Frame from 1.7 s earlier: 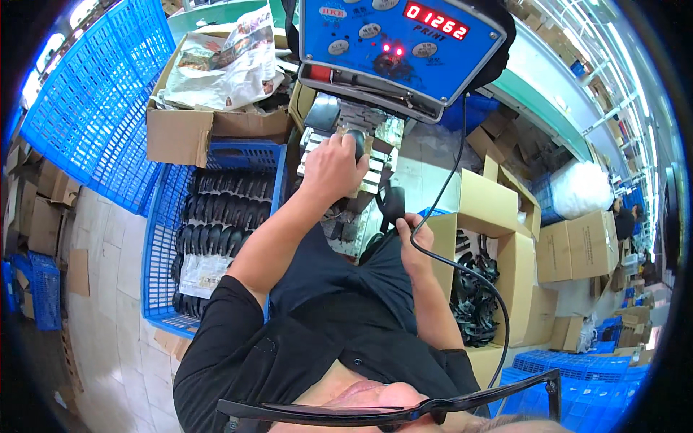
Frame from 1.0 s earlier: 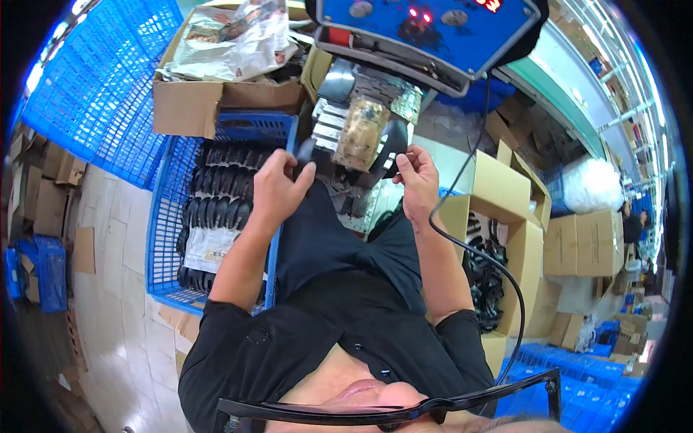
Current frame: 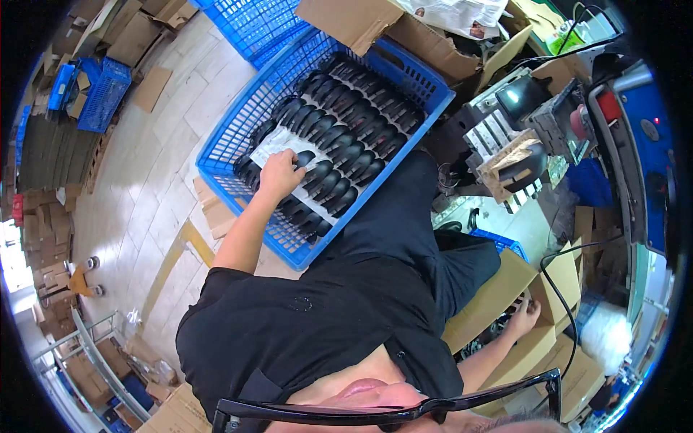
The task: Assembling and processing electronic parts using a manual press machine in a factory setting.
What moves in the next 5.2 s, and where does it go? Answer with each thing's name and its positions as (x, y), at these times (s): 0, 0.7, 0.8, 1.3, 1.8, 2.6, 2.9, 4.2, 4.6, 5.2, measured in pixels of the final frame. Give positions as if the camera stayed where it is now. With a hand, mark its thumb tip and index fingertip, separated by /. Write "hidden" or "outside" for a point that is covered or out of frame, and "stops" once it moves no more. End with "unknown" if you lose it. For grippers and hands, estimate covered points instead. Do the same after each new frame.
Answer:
black plastic mouse shell: (301, 160) (332, 165) (344, 163) (315, 173) (315, 173) hidden hidden hidden hidden hidden
black plastic mouse shell: (525, 168) (525, 168) (525, 168) (525, 168) (534, 161) (351, 140) (307, 135) hidden hidden hidden
black plastic mouse shell: hidden (494, 331) (498, 333) (524, 275) (535, 204) (523, 159) (524, 166) stops
black plastic mouse shell: hidden hidden hidden hidden hidden hidden hidden (509, 344) (494, 284) (504, 221)
left hand: (304, 170)/(294, 161) (337, 163)/(330, 158) (350, 160)/(344, 154) (482, 185)/(485, 162) (529, 176)/(522, 154) (357, 149)/(340, 146) (313, 145)/(300, 139) (357, 145)/(353, 140) (445, 250)/(455, 230) (507, 206)/(496, 191)
right hand: (525, 298)/(533, 297) (486, 329)/(486, 332) (496, 334)/(491, 335) (514, 285)/(521, 281) (531, 215)/(540, 205) (517, 170)/(535, 162) (530, 228)/(547, 221) (514, 348)/(519, 346) (495, 289)/(501, 280) (504, 228)/(516, 214)

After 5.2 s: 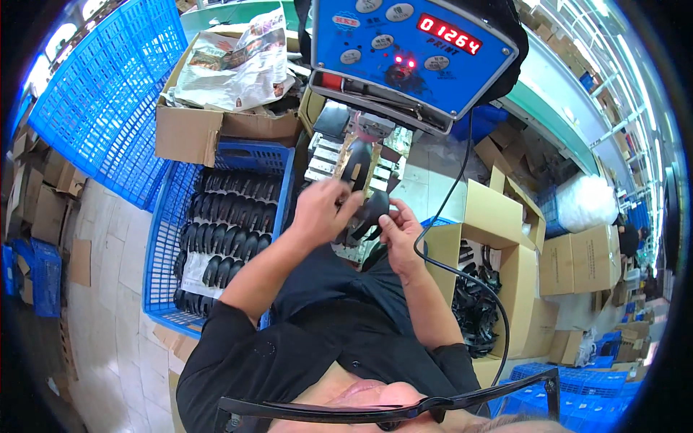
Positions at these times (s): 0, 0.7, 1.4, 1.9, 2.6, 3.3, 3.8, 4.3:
black plastic mouse shell: (356, 163) (312, 168) (189, 270) (214, 265) hidden hidden hidden hidden
black plastic mouse shell: (370, 213) (358, 161) (356, 165) (356, 165) (356, 165) (356, 165) (361, 154) (340, 152)
black plastic mouse shell: hidden hidden hidden hidden hidden (352, 247) (380, 201) (374, 163)
left hand: (363, 201)/(348, 198) (320, 180)/(299, 180) (196, 274)/(186, 274) (216, 263)/(207, 262) (290, 239)/(284, 238) (351, 252)/(352, 238) (371, 181)/(358, 161) (350, 163)/(328, 159)
right hand: (381, 217)/(387, 200) (365, 154)/(375, 144) (477, 278)/(483, 274) (446, 307)/(446, 306) (488, 299)/(486, 298) (374, 256)/(366, 253) (389, 211)/(388, 202) (384, 168)/(386, 161)

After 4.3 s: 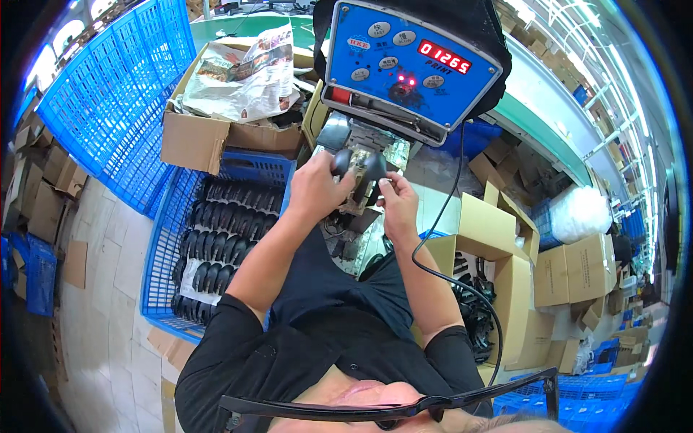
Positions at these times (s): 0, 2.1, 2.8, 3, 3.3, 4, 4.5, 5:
black plastic mouse shell: (372, 173) (355, 174) (355, 174) (355, 174) (355, 174) (307, 182) (195, 276) (176, 268)
black plastic mouse shell: hidden hidden (353, 265) (347, 237) (376, 211) (358, 171) (356, 177) (356, 177)
left hand: (350, 174)/(330, 170) (294, 243)/(290, 240) (341, 273)/(342, 263) (340, 252)/(335, 246) (359, 198)/(346, 184) (314, 194)/(295, 190) (207, 278)/(197, 277) (181, 271)/(173, 269)
right hand: (382, 180)/(383, 173) (489, 312)/(493, 302) (368, 261)/(372, 234) (357, 246)/(359, 229) (381, 219)/(390, 205) (366, 169)/(373, 157) (448, 250)/(454, 240) (452, 313)/(454, 315)

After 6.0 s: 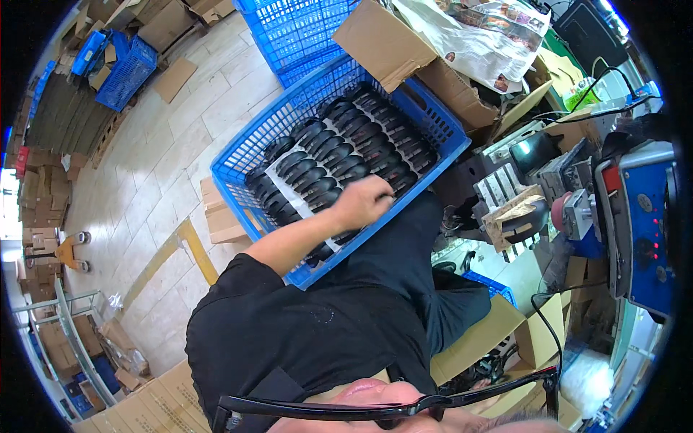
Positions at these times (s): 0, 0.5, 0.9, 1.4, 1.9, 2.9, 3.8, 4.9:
black plastic mouse shell: (524, 221) (524, 221) (524, 221) (538, 209) (423, 174) (278, 148) (278, 149) hidden
black plastic mouse shell: hidden (455, 275) (482, 266) (527, 256) (519, 207) (521, 214) stops
left hand: (387, 202)/(387, 195) (449, 277)/(456, 253) (476, 267)/(483, 243) (535, 226)/(530, 203) (427, 193)/(412, 177) (279, 159)/(272, 151) (279, 158)/(275, 151) (448, 300)/(458, 283)
right hand: (500, 384)/(491, 379) (460, 295)/(443, 285) (468, 277)/(472, 266) (520, 262)/(524, 255) (516, 218)/(532, 214) (462, 359)/(465, 360) (464, 367)/(462, 370) (477, 289)/(478, 281)

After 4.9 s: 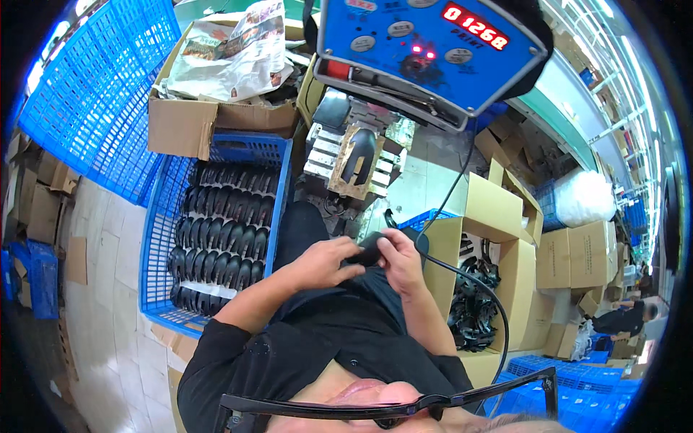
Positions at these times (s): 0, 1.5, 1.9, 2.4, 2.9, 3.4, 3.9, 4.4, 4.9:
black plastic mouse shell: (360, 155) (218, 241) (248, 307) (263, 307) (247, 271) hidden hidden hidden hidden
black plastic mouse shell: (369, 250) (360, 160) (360, 160) (360, 160) (360, 160) (360, 160) (360, 160) (366, 143) (275, 187)
black plastic mouse shell: hidden hidden hidden hidden (460, 307) (468, 265) (360, 233) (385, 192) (354, 157)
left hand: (361, 268)/(358, 249) (226, 248)/(213, 252) (254, 315)/(242, 313) (263, 319)/(256, 312) (248, 279)/(235, 275) (310, 257)/(305, 236) (362, 241)/(360, 236) (377, 156)/(356, 144) (287, 190)/(266, 193)
right hand: (383, 240)/(380, 232) (398, 195)/(405, 179) (469, 278)/(475, 271) (448, 307)/(450, 308) (454, 314)/(462, 310) (469, 271)/(473, 259) (374, 240)/(377, 225) (392, 197)/(398, 185) (365, 156)/(376, 147)

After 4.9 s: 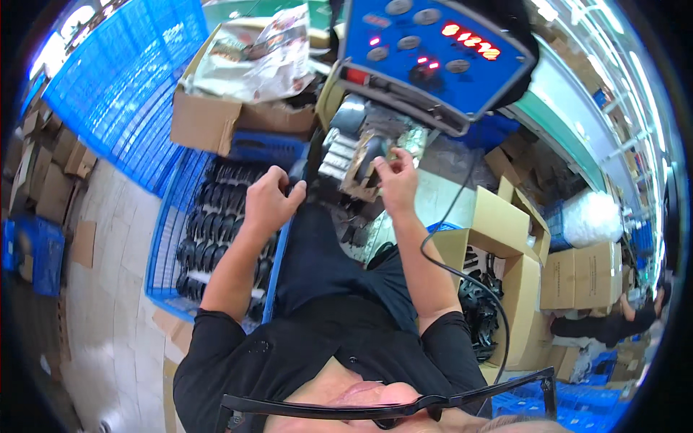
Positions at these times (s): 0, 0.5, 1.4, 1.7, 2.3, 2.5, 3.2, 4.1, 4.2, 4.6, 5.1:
black plastic mouse shell: (293, 181) (243, 275) (247, 277) (247, 254) hidden hidden hidden hidden hidden hidden hidden
black plastic mouse shell: (370, 158) (375, 161) (375, 161) (375, 161) (375, 161) (375, 161) (384, 148) (225, 276) (232, 283) (247, 294) hidden
black plastic mouse shell: hidden hidden hidden (486, 316) (379, 250) (368, 234) (406, 185) (400, 159) stops
left hand: (305, 183)/(285, 185) (248, 282)/(236, 283) (256, 280)/(244, 279) (255, 253)/(243, 256) (364, 257)/(370, 226) (360, 249)/(356, 243) (391, 159)/(372, 152) (233, 285)/(221, 281) (237, 295)/(227, 289) (251, 304)/(239, 295) (249, 261)/(238, 262)
right hand: (380, 159)/(392, 152) (463, 258)/(470, 252) (457, 313)/(462, 316) (491, 315)/(490, 315) (394, 253)/(387, 247) (380, 237)/(380, 222) (411, 186)/(415, 176) (462, 244)/(471, 236) (476, 263)/(484, 257) (449, 317)/(451, 312) (458, 325)/(458, 318)

